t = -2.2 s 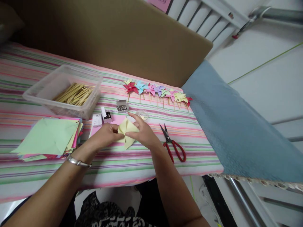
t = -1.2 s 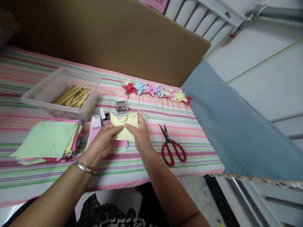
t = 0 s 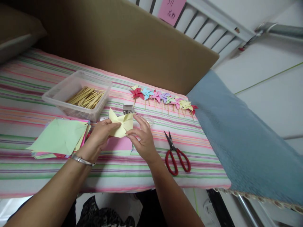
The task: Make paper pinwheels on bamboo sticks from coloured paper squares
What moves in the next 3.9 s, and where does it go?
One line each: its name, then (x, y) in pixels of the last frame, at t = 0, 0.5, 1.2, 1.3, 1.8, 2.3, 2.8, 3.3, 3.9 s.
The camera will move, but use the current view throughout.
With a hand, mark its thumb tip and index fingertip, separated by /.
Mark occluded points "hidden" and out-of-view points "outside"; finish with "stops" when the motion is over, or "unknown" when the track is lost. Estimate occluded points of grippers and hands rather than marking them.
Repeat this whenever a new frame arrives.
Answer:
yellow paper pinwheel: (121, 124) (127, 127) (128, 131) (130, 135) (132, 137) (131, 132) (119, 124) (120, 126) (126, 130)
left hand: (124, 125)/(122, 122) (130, 128)/(127, 127) (130, 133)/(129, 131) (131, 137)/(129, 136) (133, 138)/(130, 137) (136, 132)/(134, 129) (122, 123)/(119, 120) (125, 126)/(123, 123) (130, 131)/(126, 129)
right hand: (128, 134)/(126, 135) (130, 130)/(131, 132) (136, 130)/(138, 119) (135, 133)/(135, 121) (132, 139)/(130, 129) (133, 131)/(135, 124) (137, 134)/(130, 127) (131, 134)/(128, 135) (131, 132)/(131, 134)

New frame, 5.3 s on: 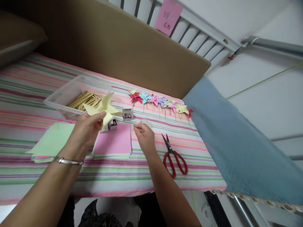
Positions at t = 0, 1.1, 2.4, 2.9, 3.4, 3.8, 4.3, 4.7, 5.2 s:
yellow paper pinwheel: hidden (72, 101) (79, 102) (79, 102) (105, 114) (121, 122) (117, 122) (117, 122) (128, 128)
right hand: (136, 127)/(133, 127) (125, 115)/(125, 117) (128, 114)/(126, 115) (127, 114)/(126, 116) (127, 129)/(128, 131) (129, 134)/(129, 135) (130, 135)/(128, 136) (138, 131)/(137, 131) (135, 133)/(133, 133)

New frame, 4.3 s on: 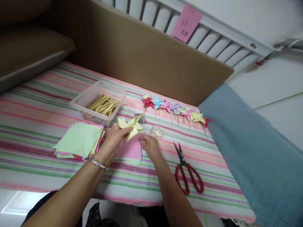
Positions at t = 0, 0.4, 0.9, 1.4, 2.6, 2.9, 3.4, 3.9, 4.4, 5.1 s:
yellow paper pinwheel: (131, 127) (131, 126) (141, 134) (143, 137) (143, 137) (143, 138) (143, 140) stops
left hand: (135, 127)/(128, 130) (135, 127)/(128, 130) (146, 135)/(142, 134) (148, 137)/(146, 135) (148, 138)/(147, 134) (148, 138)/(146, 136) (147, 140)/(144, 138) stops
right hand: (141, 140)/(139, 141) (150, 137)/(149, 137) (148, 139)/(146, 139) (147, 139)/(145, 138) (147, 139)/(146, 139) stops

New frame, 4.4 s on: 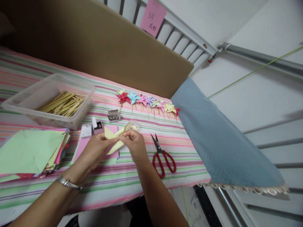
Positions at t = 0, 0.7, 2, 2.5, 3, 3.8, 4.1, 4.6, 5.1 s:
yellow paper pinwheel: (116, 139) (116, 140) (119, 160) (117, 155) (116, 151) (107, 138) (118, 139) (116, 138) (114, 138)
bamboo stick: hidden hidden hidden hidden hidden (111, 125) (119, 130) (117, 132) (115, 131)
left hand: (120, 138)/(120, 135) (120, 138)/(119, 136) (117, 159)/(117, 161) unknown
right hand: (120, 137)/(122, 138) (120, 137)/(121, 138) (60, 103)/(51, 106) (48, 110)/(49, 111) (48, 90)/(50, 94) (116, 129)/(116, 130) (122, 131)/(119, 131) (120, 137)/(118, 134) (119, 138)/(117, 134)

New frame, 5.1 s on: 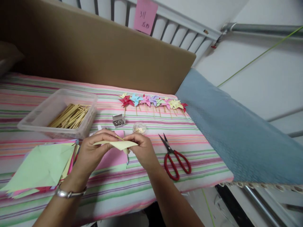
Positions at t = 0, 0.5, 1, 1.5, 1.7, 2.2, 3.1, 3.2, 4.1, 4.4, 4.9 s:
yellow paper pinwheel: (120, 145) (119, 145) (119, 146) (119, 145) (119, 143) (117, 141) (117, 141) (117, 141) (110, 133) (120, 142) (117, 142)
bamboo stick: (120, 138) (120, 138) (120, 139) (120, 139) hidden hidden hidden hidden (132, 153) (139, 161) (133, 157)
left hand: (117, 142)/(118, 142) (116, 141)/(117, 141) (116, 142)/(118, 141) (115, 142)/(117, 141) (116, 141)/(115, 141) (115, 140)/(112, 140) (115, 140)/(112, 139) (115, 140)/(112, 139) (111, 135)/(107, 133) (121, 142)/(118, 137) (119, 142)/(117, 138)

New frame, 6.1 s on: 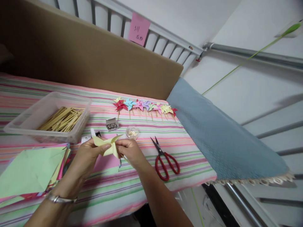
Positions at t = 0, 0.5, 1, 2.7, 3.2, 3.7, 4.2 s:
yellow paper pinwheel: (109, 146) (98, 137) (98, 130) (120, 104) (123, 105) stops
bamboo stick: (126, 160) (115, 147) (114, 140) (119, 115) (123, 116) stops
left hand: (112, 144)/(109, 142) (100, 137)/(97, 135) (96, 133)/(94, 129) (86, 129)/(88, 126) stops
right hand: (114, 147)/(110, 146) (116, 153)/(116, 150) (121, 148)/(120, 149) (118, 114)/(121, 114) (120, 116)/(123, 117) (120, 117)/(123, 117) (120, 121)/(123, 122)

